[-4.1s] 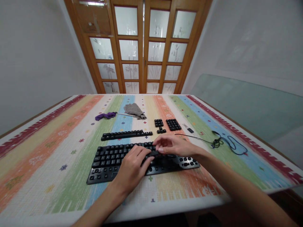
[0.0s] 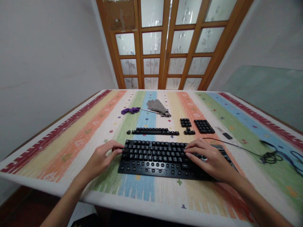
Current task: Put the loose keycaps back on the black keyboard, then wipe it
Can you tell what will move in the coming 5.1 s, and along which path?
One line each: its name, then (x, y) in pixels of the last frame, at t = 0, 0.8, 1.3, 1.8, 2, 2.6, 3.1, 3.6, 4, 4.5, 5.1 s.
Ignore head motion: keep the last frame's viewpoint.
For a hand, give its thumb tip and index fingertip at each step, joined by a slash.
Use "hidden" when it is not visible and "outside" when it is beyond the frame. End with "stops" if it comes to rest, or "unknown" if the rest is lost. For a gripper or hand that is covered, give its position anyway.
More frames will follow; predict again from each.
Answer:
wide black keycap: (125, 150) (126, 163) stops
left hand: (122, 150)/(124, 149) (121, 164)/(128, 161) (117, 163)/(129, 160) (119, 162)/(130, 161) (119, 162)/(129, 161) (120, 162)/(129, 161) (121, 163)/(130, 162) (123, 162)/(130, 161) (122, 161)/(128, 160) (119, 163)/(128, 163) (122, 162)/(130, 161)
right hand: (189, 154)/(185, 156) (189, 154)/(185, 156) (189, 155)/(185, 156) (188, 155)/(185, 157) (189, 155)/(185, 158) (188, 155)/(184, 158) (188, 155)/(184, 158) (188, 155)/(184, 158) (188, 156)/(184, 158) (188, 155)/(184, 158) (142, 171)/(140, 169)

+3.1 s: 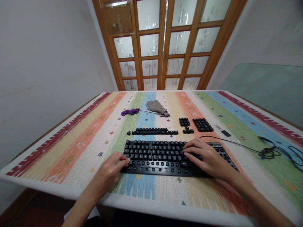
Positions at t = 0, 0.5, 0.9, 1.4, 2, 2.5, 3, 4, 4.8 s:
left hand: (122, 162)/(131, 162) (124, 162)/(130, 161) (123, 161)/(129, 160) (120, 163)/(129, 162) (123, 162)/(131, 161) (124, 163)/(128, 155) (122, 161)/(126, 158) (121, 161)/(124, 159) (123, 163)/(124, 166)
right hand: (187, 153)/(183, 156) (187, 153)/(183, 156) (187, 154)/(183, 156) (187, 153)/(183, 156) (142, 170)/(141, 168) (131, 165)/(134, 166) (131, 165)/(131, 165) (130, 164)/(130, 166) (128, 167)/(132, 167)

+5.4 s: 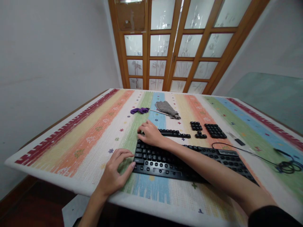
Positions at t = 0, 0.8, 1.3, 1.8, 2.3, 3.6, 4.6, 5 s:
small black keycap: (139, 132) (132, 161) (131, 164) (130, 162) (133, 165) (135, 167) stops
left hand: (132, 162)/(134, 158) (128, 160)/(129, 164) (131, 160)/(134, 160) (130, 159)/(130, 155) (132, 169)/(133, 162) (133, 169)/(137, 165) (134, 168)/(136, 165) (133, 168)/(136, 169)
right hand: (139, 135)/(138, 133) (136, 164)/(133, 163) (137, 169)/(134, 166) (132, 167)/(130, 162) (135, 169)/(131, 164) (137, 170)/(136, 171) (137, 169)/(139, 171) (138, 170)/(140, 172)

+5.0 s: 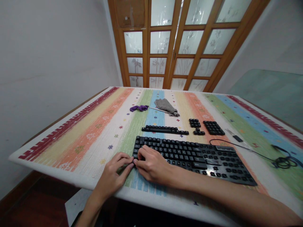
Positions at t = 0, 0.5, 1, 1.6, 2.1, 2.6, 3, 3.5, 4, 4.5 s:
small black keycap: (143, 129) (143, 129) (143, 130) (141, 139) (137, 164) (139, 166) (139, 166) (141, 163) (141, 163) hidden
small black keycap: (147, 126) (147, 126) (147, 126) (147, 126) (147, 126) (147, 126) (147, 126) (147, 126) (147, 128) (146, 139)
left hand: (131, 163)/(134, 164) (132, 166)/(136, 165) (133, 165)/(138, 158) (133, 166)/(139, 159) (132, 167)/(138, 158) (135, 166)/(140, 162) (136, 165)/(140, 164) (137, 165)/(143, 163) (137, 165)/(143, 162) (136, 164)/(142, 159)
right hand: (136, 165)/(138, 167) (134, 166)/(138, 167) (143, 130)/(143, 131) (143, 140)/(141, 138) (141, 166)/(138, 164) (139, 168)/(141, 169) (140, 169)/(141, 170) (149, 134)/(148, 135) (149, 131)/(146, 133) (146, 143)/(145, 139)

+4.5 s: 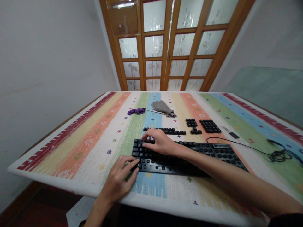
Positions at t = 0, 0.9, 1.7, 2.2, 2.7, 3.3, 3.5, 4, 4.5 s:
small black keycap: (143, 141) (143, 161) hidden hidden hidden hidden hidden hidden hidden
small black keycap: (145, 130) (145, 130) (147, 128) (140, 140) (143, 160) (144, 163) hidden hidden hidden
left hand: (135, 167)/(141, 161) (140, 167)/(144, 169) (139, 167)/(143, 159) (138, 165)/(142, 157) (138, 165)/(141, 159) (141, 167)/(144, 163) (141, 167)/(144, 163) (141, 167)/(143, 157) (143, 170)/(149, 160)
right hand: (144, 145)/(143, 141) (145, 172)/(146, 173) (146, 129)/(145, 130) (141, 140)/(140, 140) (143, 161)/(142, 161) (143, 168)/(145, 165) (141, 161)/(144, 161) (148, 128)/(148, 130) (146, 128)/(145, 129)

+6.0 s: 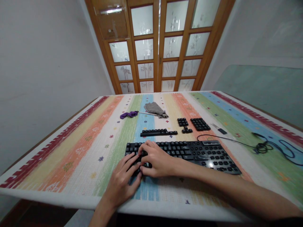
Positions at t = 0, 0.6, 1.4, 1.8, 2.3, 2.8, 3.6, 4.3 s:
small black keycap: (144, 131) (144, 129) (143, 160) (143, 164) (145, 164) (144, 165) hidden hidden
left hand: (139, 171)/(144, 164) (134, 170)/(140, 162) (134, 168)/(138, 159) (137, 168)/(143, 162) (140, 168)/(146, 163) (140, 168)/(146, 160) (143, 171)/(148, 165) (143, 172)/(147, 164)
right hand: (141, 168)/(142, 167) (144, 131)/(144, 132) (146, 160)/(144, 159) (146, 166)/(143, 163) (146, 165)/(144, 164) (147, 165)/(144, 163) (151, 141)/(148, 143) (149, 130)/(146, 131)

